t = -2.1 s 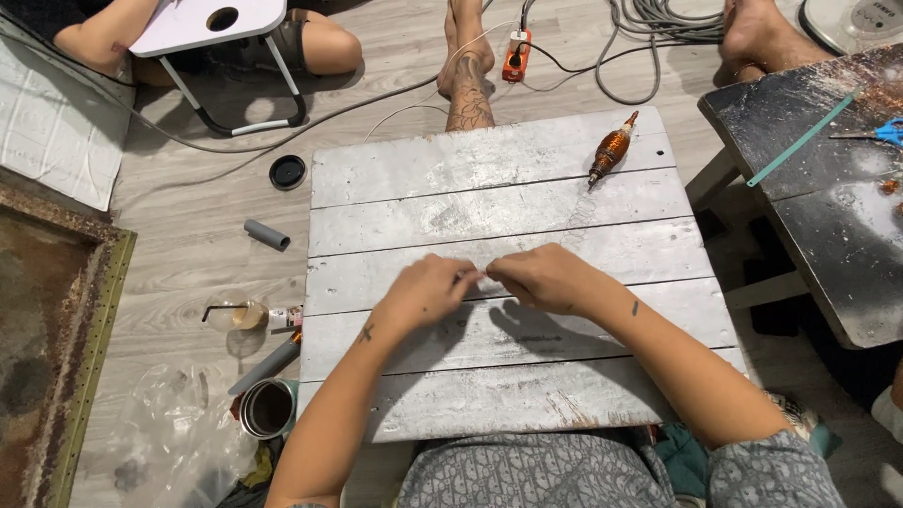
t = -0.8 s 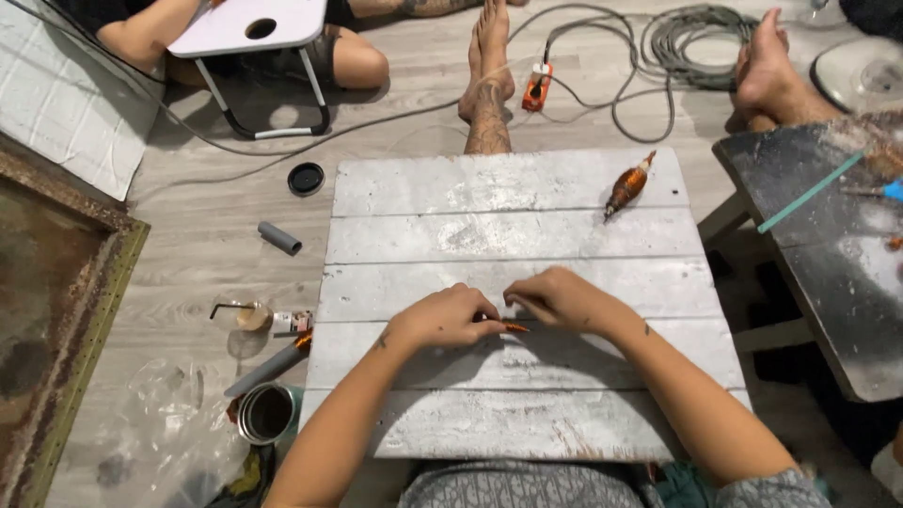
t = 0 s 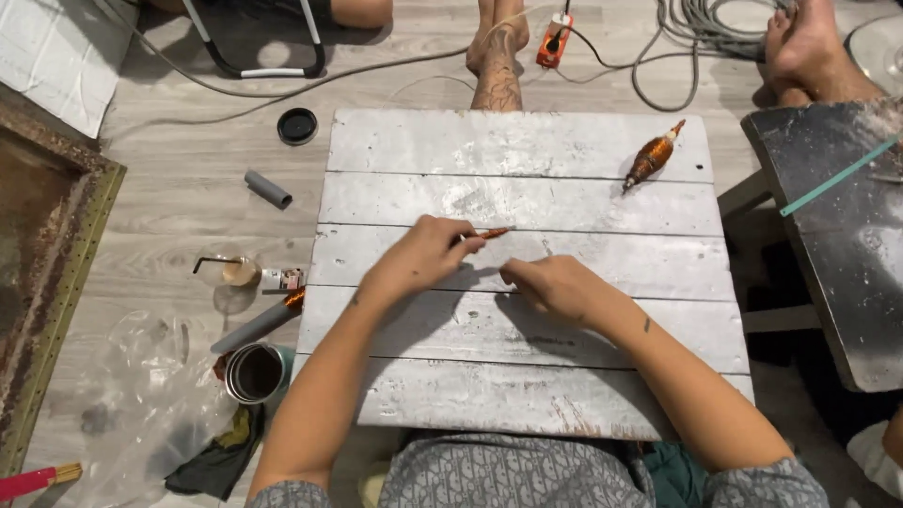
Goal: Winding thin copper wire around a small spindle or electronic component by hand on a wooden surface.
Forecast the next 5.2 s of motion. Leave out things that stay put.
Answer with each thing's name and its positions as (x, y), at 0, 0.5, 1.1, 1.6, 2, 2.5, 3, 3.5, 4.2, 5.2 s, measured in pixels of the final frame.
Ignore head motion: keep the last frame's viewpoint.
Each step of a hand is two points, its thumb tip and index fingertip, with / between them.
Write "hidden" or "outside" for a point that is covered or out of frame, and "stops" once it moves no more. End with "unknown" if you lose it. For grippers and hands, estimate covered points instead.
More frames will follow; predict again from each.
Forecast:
slim copper-wound spindle: (484, 236) (494, 237) (493, 236) (486, 222) (522, 302) (519, 304) (501, 216) (503, 233) (506, 267) (533, 303)
left hand: (477, 245)/(477, 257) (485, 246)/(485, 259) (484, 247)/(484, 256) (472, 231)/(476, 242) (502, 295)/(513, 304) (502, 295)/(502, 318) (487, 227)/(494, 247) (490, 247)/(488, 263) (508, 278)/(498, 289) (519, 296)/(519, 309)
right hand: (522, 279)/(508, 279) (524, 279)/(512, 280) (523, 277)/(506, 269) (519, 267)/(505, 270) (550, 249)/(533, 250) (537, 252)/(522, 258) (525, 260)/(518, 263) (527, 267)/(504, 267) (534, 264)/(511, 263) (540, 255)/(522, 251)

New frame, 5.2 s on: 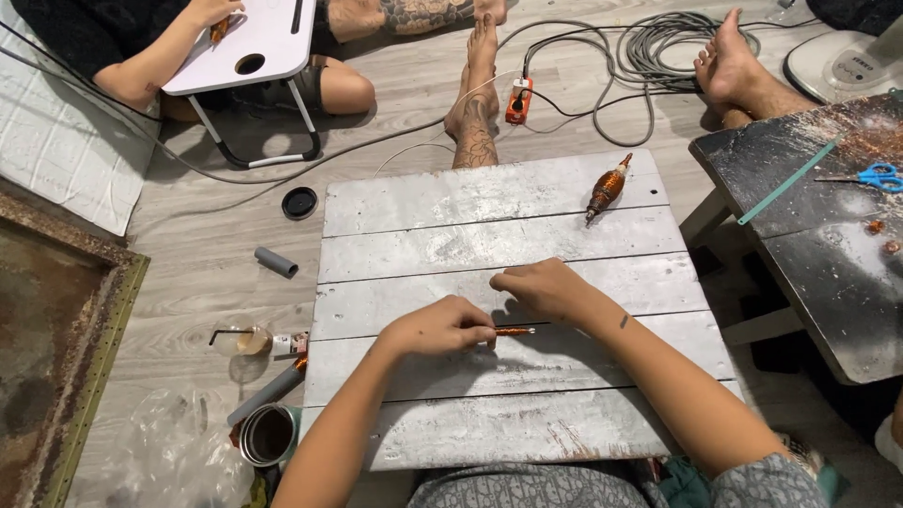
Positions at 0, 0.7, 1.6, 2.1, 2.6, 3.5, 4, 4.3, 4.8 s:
slim copper-wound spindle: (504, 332) (475, 268) (469, 292) (472, 331) (489, 324) (485, 333) (482, 340) (454, 259) (460, 274)
left hand: (489, 326)/(493, 339) (464, 276)/(463, 298) (457, 300)/(457, 315) (456, 327)/(455, 344) (468, 315)/(473, 331) (458, 319)/(468, 339) (459, 326)/(463, 354) (442, 271)/(449, 292) (450, 288)/(453, 305)
right hand: (508, 287)/(491, 285) (503, 303)/(478, 296) (493, 323)/(479, 309) (514, 301)/(487, 301) (506, 275)/(497, 281) (502, 289)/(494, 289) (492, 294)/(482, 297) (493, 307)/(483, 311) (501, 302)/(484, 306)

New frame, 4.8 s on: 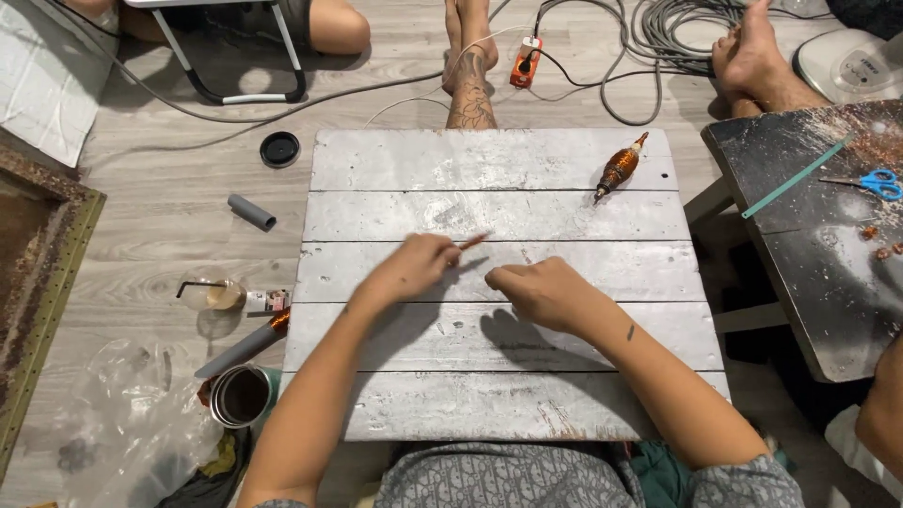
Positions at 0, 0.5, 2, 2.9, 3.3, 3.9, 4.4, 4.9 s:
slim copper-wound spindle: (467, 244) (475, 270) (486, 273) (488, 277) (465, 241) (501, 311) stops
left hand: (457, 258)/(456, 276) (468, 281)/(462, 296) (473, 275)/(475, 292) (470, 281)/(477, 294) (451, 251)/(453, 266) (483, 308)/(485, 327) (483, 309)/(487, 330) (480, 310)/(482, 324)
right hand: (508, 277)/(489, 280) (504, 280)/(474, 277) (500, 280)/(477, 273) (488, 279)/(483, 275) (487, 289)/(485, 289) (508, 272)/(489, 265) (505, 274)/(484, 266) (499, 279)/(480, 272)

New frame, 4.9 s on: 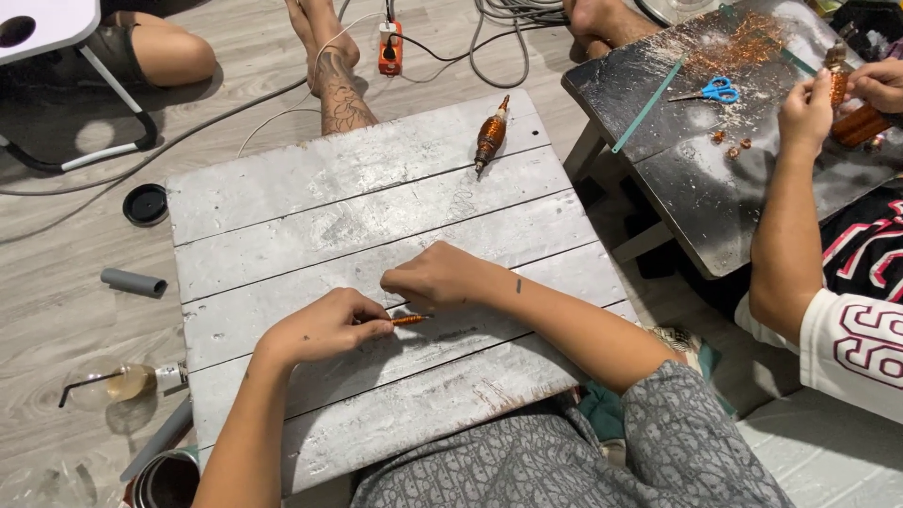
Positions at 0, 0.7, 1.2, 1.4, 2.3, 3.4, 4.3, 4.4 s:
slim copper-wound spindle: (401, 322) (402, 309) (404, 303) (398, 303) (351, 240) (379, 282) (358, 240) (352, 235)
left hand: (381, 323)/(390, 334) (382, 317)/(393, 326) (384, 305)/(389, 327) (383, 315)/(381, 332) (346, 258)/(343, 283) (372, 292)/(367, 315) (345, 258)/(349, 258) (342, 255)/(345, 254)
right hand: (399, 283)/(378, 281) (405, 276)/(385, 277) (413, 271)/(382, 258) (403, 281)/(380, 275) (471, 313)/(445, 339) (386, 252)/(365, 245) (384, 274)/(378, 265) (378, 267)/(375, 260)

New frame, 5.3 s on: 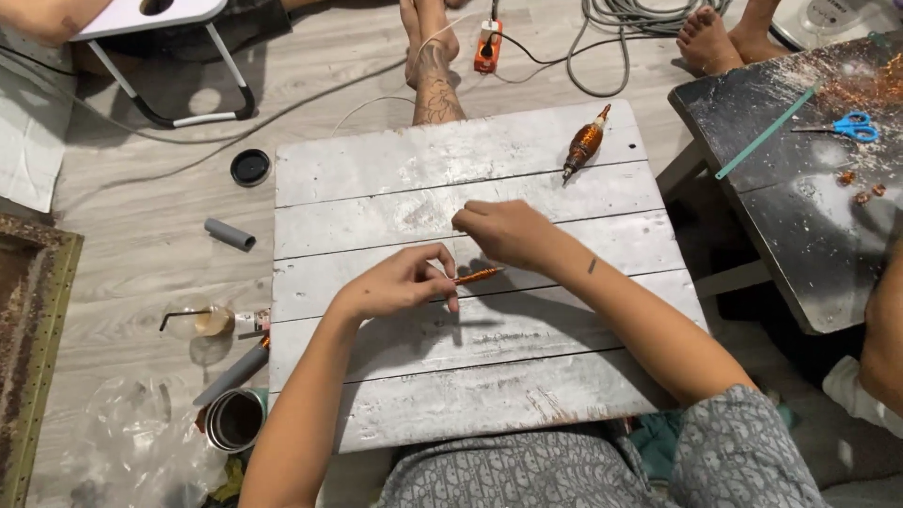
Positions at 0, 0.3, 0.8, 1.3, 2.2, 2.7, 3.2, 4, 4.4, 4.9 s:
slim copper-wound spindle: (470, 278) (434, 227) (467, 271) (425, 212) (437, 215) (458, 249) (455, 225) (434, 208) (467, 261) (463, 247)
left hand: (451, 284)/(452, 277) (425, 248)/(420, 242) (448, 281)/(445, 269) (411, 235)/(419, 233) (425, 243)/(425, 228) (443, 258)/(448, 267) (439, 246)/(436, 242) (417, 221)/(423, 227) (441, 264)/(447, 262) (437, 254)/(447, 267)
right hand: (465, 227)/(463, 233) (454, 269)/(449, 274) (467, 217)/(462, 227) (463, 256)/(437, 249) (461, 240)/(447, 242) (463, 230)/(461, 236) (459, 224)/(455, 228) (460, 242)/(453, 245) (472, 225)/(470, 231) (464, 224)/(458, 228)

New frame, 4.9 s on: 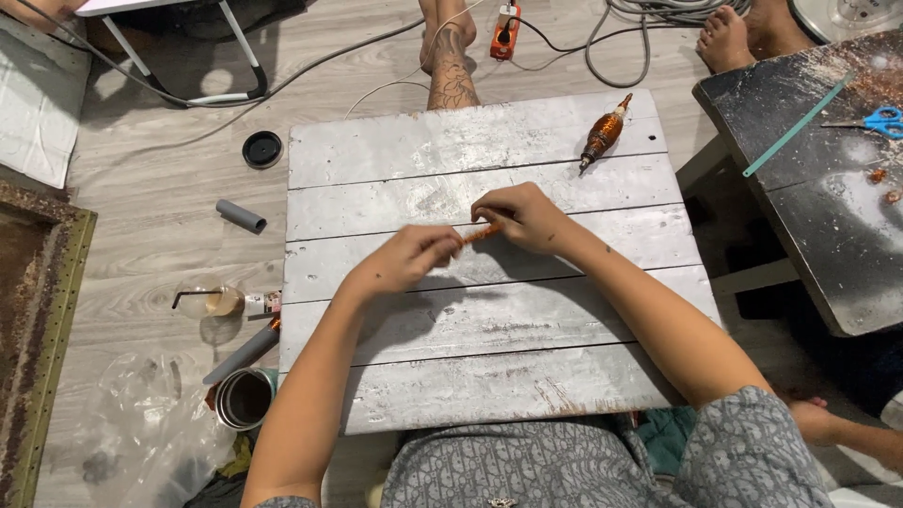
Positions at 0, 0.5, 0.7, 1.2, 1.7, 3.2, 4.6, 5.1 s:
slim copper-wound spindle: (478, 234) (443, 194) (486, 267) (485, 258) (475, 276) (431, 195) (434, 195) (436, 190)
left hand: (452, 240)/(461, 255) (427, 213)/(438, 229) (455, 261)/(466, 276) (456, 256)/(464, 277) (443, 265)/(444, 287) (411, 215)/(419, 236) (416, 213)/(423, 232) (419, 211)/(430, 229)
right hand: (480, 211)/(473, 215) (472, 229)/(464, 235) (486, 207)/(475, 214) (483, 210)/(471, 219) (472, 221)/(464, 230) (463, 252)/(451, 255) (463, 240)/(454, 241) (481, 242)/(450, 238)

